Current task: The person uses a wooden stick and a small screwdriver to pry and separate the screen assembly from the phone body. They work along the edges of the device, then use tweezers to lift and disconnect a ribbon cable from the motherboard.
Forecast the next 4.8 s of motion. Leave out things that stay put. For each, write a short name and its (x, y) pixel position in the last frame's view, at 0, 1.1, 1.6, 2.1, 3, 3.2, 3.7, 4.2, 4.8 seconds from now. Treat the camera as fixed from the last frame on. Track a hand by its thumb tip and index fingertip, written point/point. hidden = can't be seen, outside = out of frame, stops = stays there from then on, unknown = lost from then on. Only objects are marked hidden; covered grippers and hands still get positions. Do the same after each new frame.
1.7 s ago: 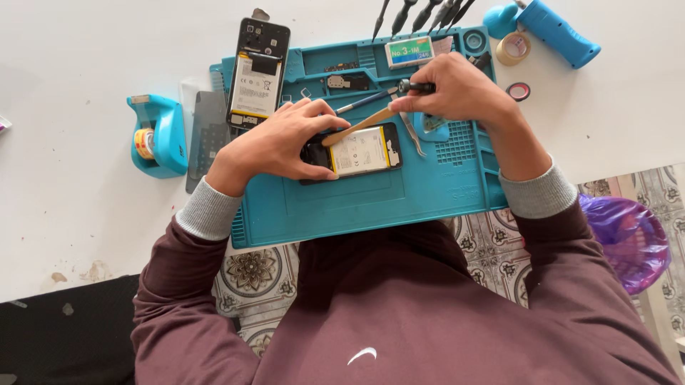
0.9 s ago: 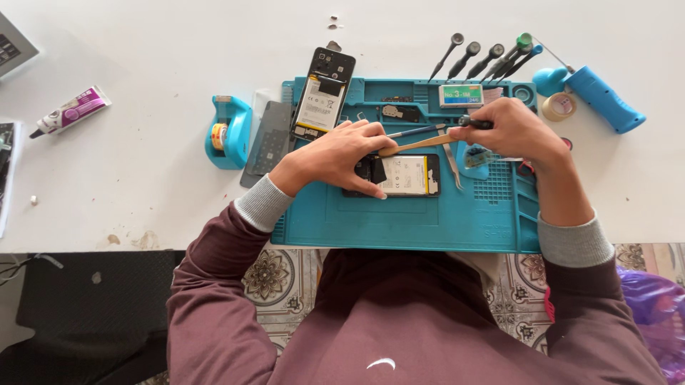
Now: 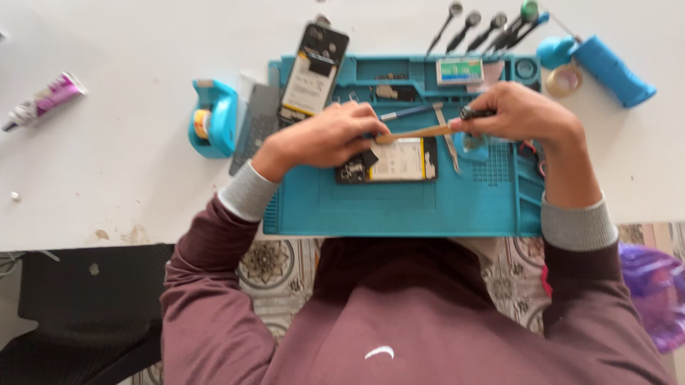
wooden toothbrush: (430, 132) (435, 136) (448, 158) (468, 128) (434, 132) (400, 158) (383, 141) (381, 137) (414, 120)
black screwdriver with silver cap: (485, 112) (485, 111) (494, 124) (522, 101) (498, 106) (446, 130) (436, 122) (435, 129) (459, 113)
phone frame with pale green edges: (314, 74) (314, 74) (314, 74) (314, 74) (314, 74) (314, 74) (306, 77) (302, 82) (307, 78)
left hand: (373, 152)/(387, 136) (372, 183)/(378, 141) (372, 184)/(364, 150) (379, 186)/(371, 151) (362, 185)/(370, 131) (330, 116)/(340, 118) (310, 86)/(309, 74) (326, 89)/(279, 48) (322, 100)/(281, 52)
right hand: (455, 131)/(474, 137) (456, 131)/(474, 128) (468, 146)/(480, 146) (484, 118)/(502, 118) (460, 125)/(468, 130) (420, 146)/(436, 145) (408, 130)/(425, 137) (403, 137)/(431, 147) (419, 132)/(437, 107)

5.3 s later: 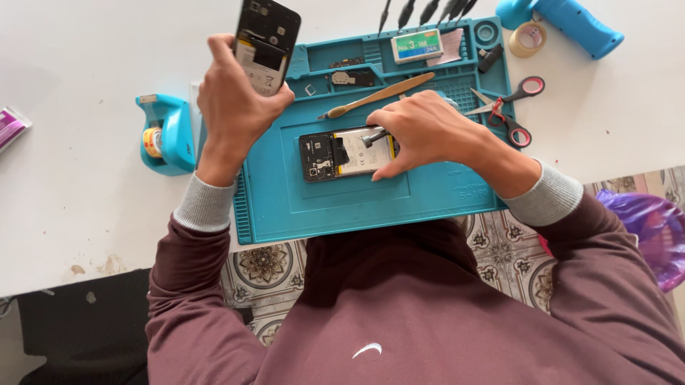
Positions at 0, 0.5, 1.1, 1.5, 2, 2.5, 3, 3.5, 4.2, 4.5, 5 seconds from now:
wooden toothbrush: (383, 93) (383, 93) (385, 81) (381, 83) (377, 62) (364, 84) (361, 96) (352, 139) (369, 71) (375, 85) (364, 90)
black screwdriver with silver cap: (381, 134) (379, 119) (425, 66) (416, 81) (413, 67) (406, 87) (398, 101) (393, 129) (400, 82) (403, 83) (400, 74)
black opened phone with exposed battery: (351, 153) (340, 126) (352, 118) stops
phone frame with pale green edges: (261, 56) (260, 56) (328, 90) (287, 116) (284, 112) (315, 132) (287, 114) (254, 98) (302, 123) (284, 111) (309, 128)
left hand: (285, 81)/(239, 45) (290, 75)/(241, 46) (323, 91)/(324, 81) (228, 77)/(309, 78) (226, 69)/(298, 79) (289, 91)/(345, 96) (235, 74)/(303, 46) (178, 69)/(245, 41) (289, 100)/(314, 72) (280, 115)/(289, 55) (308, 151)/(323, 74)
right hand: (378, 178)/(378, 119) (360, 148)/(358, 92) (392, 73)/(410, 69) (398, 85)/(400, 73) (397, 75)/(405, 70) (382, 93)/(384, 90) (375, 107)/(384, 113) (372, 147)/(370, 143) (384, 85)/(391, 81) (394, 91)/(392, 71) (453, 10)/(480, 31)

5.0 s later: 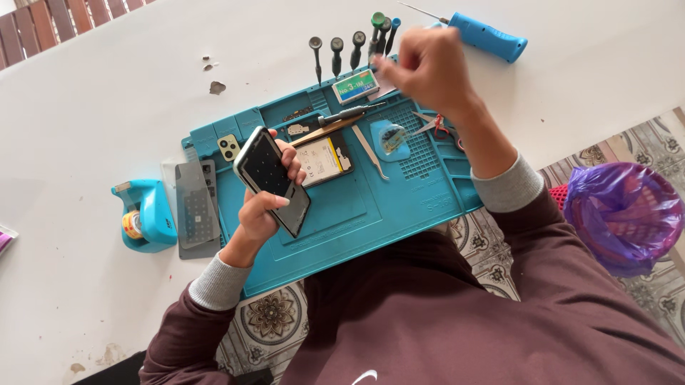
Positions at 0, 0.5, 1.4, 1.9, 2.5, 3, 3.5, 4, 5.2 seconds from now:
phone frame with pale green edges: (272, 182) (285, 187) (289, 175) (281, 172) stops
small screwdriver with blue cap: (391, 40) (387, 46) outside (432, 28) (323, 133) (325, 131) (329, 128) (331, 127) (327, 131)
left hand: (272, 203)/(272, 132) (301, 205)/(301, 162) (292, 194)/(304, 150) (287, 186)/(278, 137) (280, 196)/(292, 151) (278, 195)/(292, 153) (280, 191)/(296, 151) (283, 181)/(298, 156) (281, 196)/(298, 156)
right hand: (370, 56)/(399, 67) (366, 58)/(365, 44) outside (401, 11)/outside (304, 138)/(285, 125) (311, 126)/(302, 134) (321, 114)/(314, 124) (322, 107)/(308, 129) (318, 132)/(300, 123)

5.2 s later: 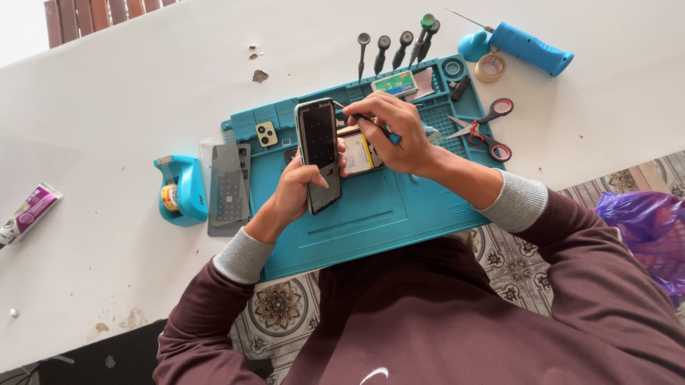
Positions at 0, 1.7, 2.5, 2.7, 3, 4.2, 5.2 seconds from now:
phone frame with pale green edges: (319, 155) hidden (338, 155) (339, 155) (339, 156) (335, 154) (326, 151)
small screwdriver with blue cap: (369, 123) (459, 16) (392, 104) (390, 104) (390, 106) (384, 120) (373, 151)
right hand: (364, 121)/(348, 110) outside (384, 97)/(367, 100) (382, 97)/(366, 101) (385, 99)/(368, 102) (383, 117)/(368, 115) (368, 150)/(368, 145)

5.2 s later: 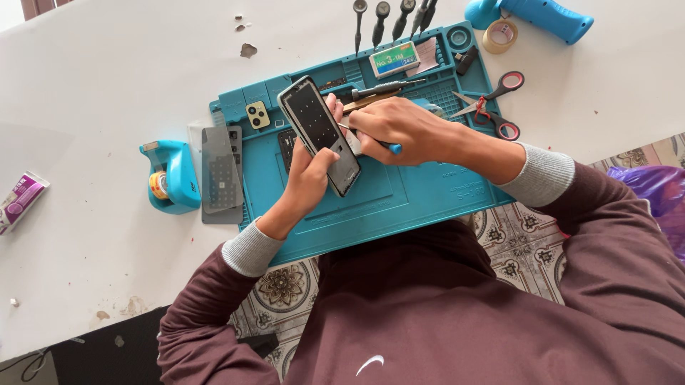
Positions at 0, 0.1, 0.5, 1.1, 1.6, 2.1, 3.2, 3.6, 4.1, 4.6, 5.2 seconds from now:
phone frame with pale green edges: (320, 136) (319, 136) (320, 136) (331, 141) (324, 139) (311, 125) (324, 138) stops
small screwdriver with blue cap: (370, 137) (370, 138) (370, 151) (378, 173) (377, 176) (384, 156) (393, 189) (395, 191) (395, 191) (380, 181) (383, 179)
left hand: (330, 157)/(326, 98) (330, 156)/(322, 98) (330, 157)/(309, 99) (340, 161)/(347, 143) (335, 148)/(344, 143) (322, 134)/(323, 102) (332, 143)/(341, 141) (333, 143)/(341, 144) (334, 143)/(342, 141) stops
right hand: (364, 136)/(365, 131) (364, 139)/(368, 134) (364, 150)/(378, 144) (371, 168)/(383, 164) (370, 167)/(375, 169) (375, 141)/(379, 149) (387, 178)/(395, 184) (388, 179)/(395, 186) (388, 179)/(396, 186) (368, 168)/(381, 170) (368, 168)/(383, 171)

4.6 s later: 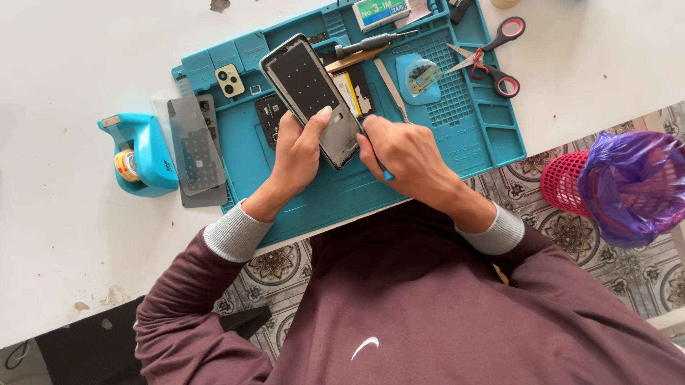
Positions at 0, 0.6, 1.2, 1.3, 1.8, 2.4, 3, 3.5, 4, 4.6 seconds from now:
phone frame with pale green edges: (312, 101) (315, 101) (319, 104) (320, 103) (326, 107) (328, 106) (325, 108) (327, 106) (335, 111) (332, 111)
small screwdriver with blue cap: (374, 151) (376, 149) (372, 138) (370, 130) (369, 128) (363, 114) (372, 131) (382, 157) (366, 102) (397, 187)
left hand: (324, 110)/(334, 108) (325, 108)/(336, 107) (329, 110)/(339, 110) (329, 110)/(340, 111) (333, 111)/(342, 117) (335, 112)/(342, 115) (333, 111)/(342, 115) (336, 113)/(344, 116) (342, 116)/(347, 115) (333, 105)/(341, 120)
right hand: (360, 137)/(375, 139) (360, 137)/(377, 140) (359, 130)/(375, 129) (359, 125)/(374, 123) (370, 130)/(371, 123) (355, 112)/(369, 110) (363, 126)/(377, 124) (379, 155)/(387, 152) (354, 92)/(373, 95) (390, 182)/(406, 183)

